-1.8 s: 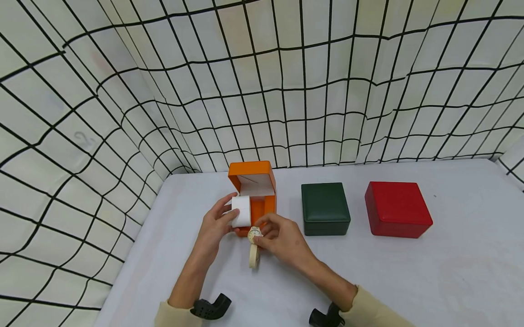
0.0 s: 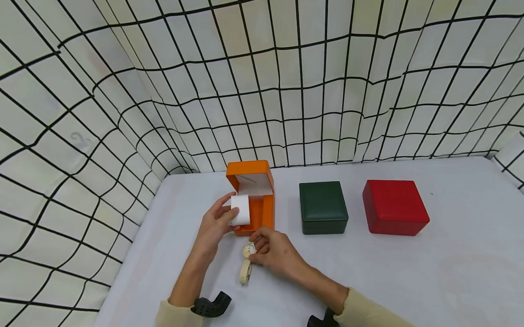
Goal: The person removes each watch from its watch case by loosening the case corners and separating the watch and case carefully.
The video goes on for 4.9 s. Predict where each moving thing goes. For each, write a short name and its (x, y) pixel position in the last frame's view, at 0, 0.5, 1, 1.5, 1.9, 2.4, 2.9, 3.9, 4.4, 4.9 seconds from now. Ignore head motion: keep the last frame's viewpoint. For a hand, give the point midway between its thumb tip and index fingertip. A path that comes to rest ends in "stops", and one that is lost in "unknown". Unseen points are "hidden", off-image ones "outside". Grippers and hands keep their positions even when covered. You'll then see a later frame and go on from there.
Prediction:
left hand: (227, 200) (227, 200) (227, 200) (226, 200) (227, 200) (227, 199) (225, 200) (232, 204) (234, 210) (234, 212)
right hand: (240, 250) (239, 251) (239, 252) (238, 254) (239, 251) (244, 245) (244, 228) (244, 214) stops

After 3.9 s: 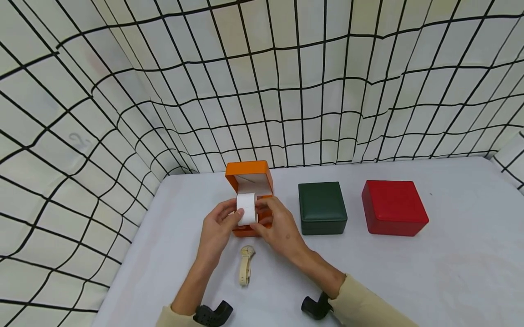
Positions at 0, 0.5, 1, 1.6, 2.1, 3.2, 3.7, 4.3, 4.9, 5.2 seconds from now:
left hand: (231, 205) (233, 210) (234, 212) (234, 212) (236, 212) stops

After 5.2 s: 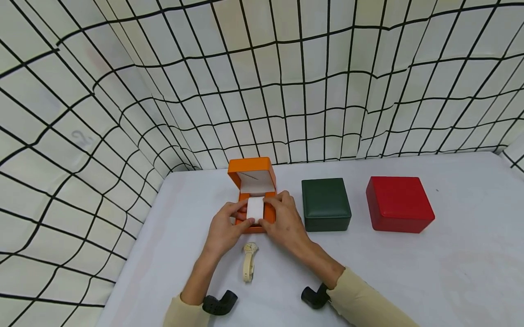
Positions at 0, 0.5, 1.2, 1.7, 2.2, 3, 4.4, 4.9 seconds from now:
left hand: (241, 210) (242, 209) (242, 209) (238, 204) (255, 203) (279, 211) (292, 216) (294, 215)
right hand: (251, 210) (252, 211) (253, 210) (259, 204) (279, 194) (303, 187) (311, 193) (311, 198)

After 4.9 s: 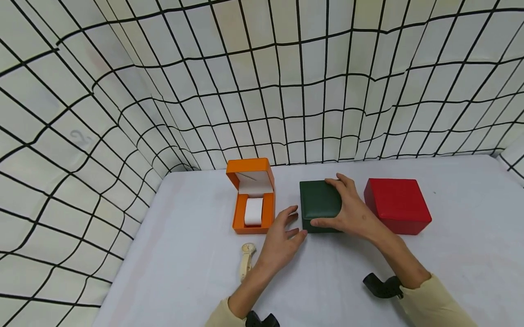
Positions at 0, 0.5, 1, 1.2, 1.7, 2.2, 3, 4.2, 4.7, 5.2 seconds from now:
left hand: (292, 217) (293, 215) (298, 211) (297, 211) (296, 210) stops

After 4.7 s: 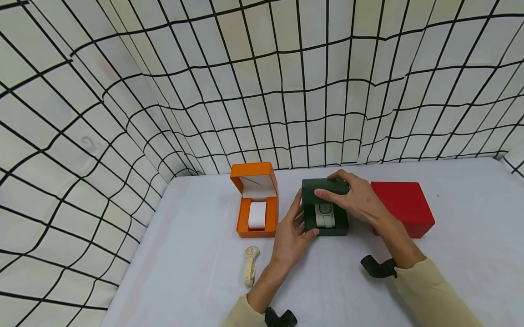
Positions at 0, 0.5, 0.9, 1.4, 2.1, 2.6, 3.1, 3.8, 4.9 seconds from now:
green watch case: (325, 206) (325, 206) (325, 206) (325, 204) (325, 200) (325, 199) stops
right hand: (313, 184) (310, 184) (308, 184) (307, 179) (310, 171) (309, 168) (310, 165) (311, 164) (330, 171)

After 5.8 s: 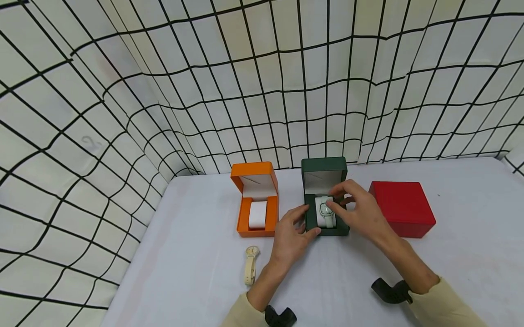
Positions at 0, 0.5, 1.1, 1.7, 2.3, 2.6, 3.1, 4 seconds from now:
right hand: (318, 199) (314, 205) stops

